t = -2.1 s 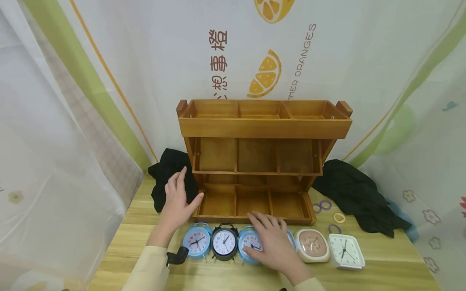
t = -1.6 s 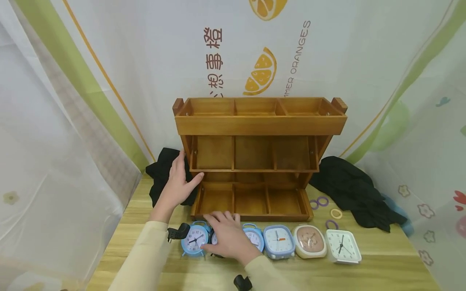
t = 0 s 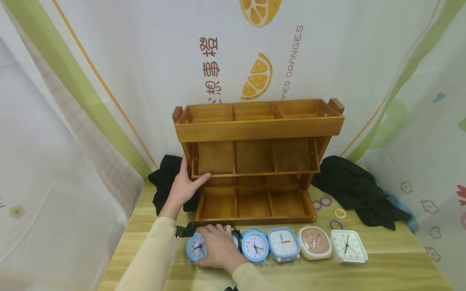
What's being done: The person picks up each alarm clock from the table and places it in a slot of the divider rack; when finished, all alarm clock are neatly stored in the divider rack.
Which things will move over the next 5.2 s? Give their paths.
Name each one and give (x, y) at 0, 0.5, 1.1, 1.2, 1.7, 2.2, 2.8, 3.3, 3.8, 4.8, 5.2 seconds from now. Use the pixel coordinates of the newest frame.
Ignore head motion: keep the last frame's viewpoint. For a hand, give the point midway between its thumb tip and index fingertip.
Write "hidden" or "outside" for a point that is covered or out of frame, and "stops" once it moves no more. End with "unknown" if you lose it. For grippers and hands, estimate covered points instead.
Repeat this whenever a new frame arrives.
round blue alarm clock: (199, 247) (199, 247) (198, 247) (199, 246) (205, 233) (213, 217) (218, 205) (218, 203) (219, 205) stops
right hand: (193, 249) (195, 249) (192, 248) (193, 246) (199, 235) (208, 219) (213, 206) (214, 202) (217, 205) stops

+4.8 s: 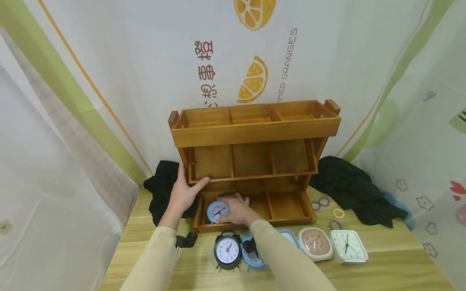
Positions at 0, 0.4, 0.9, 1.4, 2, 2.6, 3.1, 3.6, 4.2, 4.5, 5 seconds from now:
round black alarm clock: (227, 251) (227, 251) (227, 251) (227, 251) (227, 251) (227, 250) (227, 250) (228, 246) (239, 228) (245, 219) (252, 205)
right hand: (215, 211) (217, 208) (219, 221) (223, 245) (223, 254) (222, 254) (223, 253) (224, 247) (236, 230) (242, 221) (249, 207)

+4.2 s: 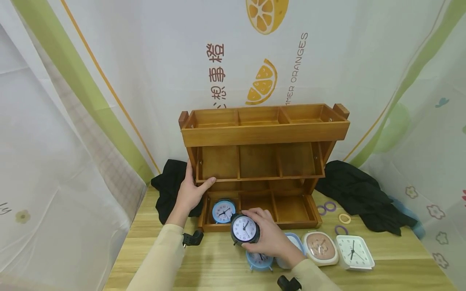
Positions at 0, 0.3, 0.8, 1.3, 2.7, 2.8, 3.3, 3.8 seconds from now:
round black alarm clock: (245, 229) (251, 220) (257, 206) (257, 206) (257, 210) stops
right hand: (241, 230) (247, 221) (255, 208) (256, 208) (256, 211) (256, 211) (258, 212) (260, 227)

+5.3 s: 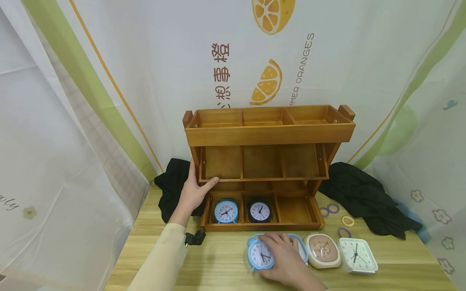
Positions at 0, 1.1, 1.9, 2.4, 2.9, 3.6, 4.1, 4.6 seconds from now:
round blue alarm clock: (261, 255) (261, 259) (276, 241) (285, 224) (289, 214) (293, 207) stops
right hand: (257, 257) (255, 261) (272, 242) (281, 226) (287, 215) (292, 208) stops

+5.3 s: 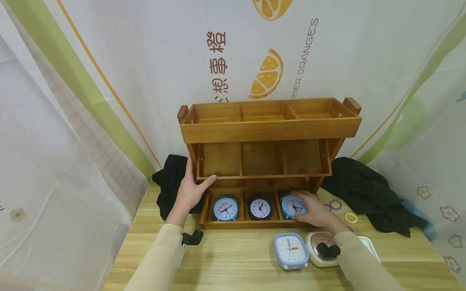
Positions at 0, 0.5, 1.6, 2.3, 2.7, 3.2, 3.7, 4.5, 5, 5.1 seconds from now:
square pale blue alarm clock: (291, 251) (291, 251) (291, 251) (291, 251) (291, 251) (291, 251) (290, 251) (288, 250) (285, 242) (283, 239)
right hand: (292, 207) (292, 208) (286, 211) (282, 225) (279, 236) (278, 248) (280, 253) (280, 253) (277, 244) (275, 241)

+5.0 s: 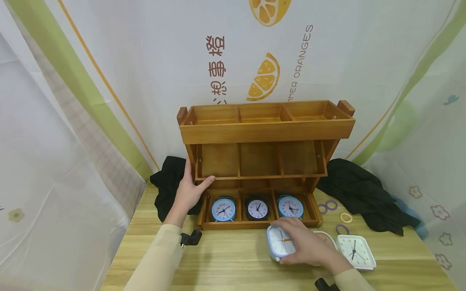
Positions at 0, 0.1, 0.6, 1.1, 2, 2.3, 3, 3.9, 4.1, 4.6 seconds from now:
square pale blue alarm clock: (282, 242) (280, 238) (274, 225) (263, 201) (236, 170) (227, 163) (218, 160) stops
right hand: (274, 244) (273, 240) (266, 227) (256, 204) (228, 172) (219, 165) (209, 160) (211, 164) (210, 164) (223, 174)

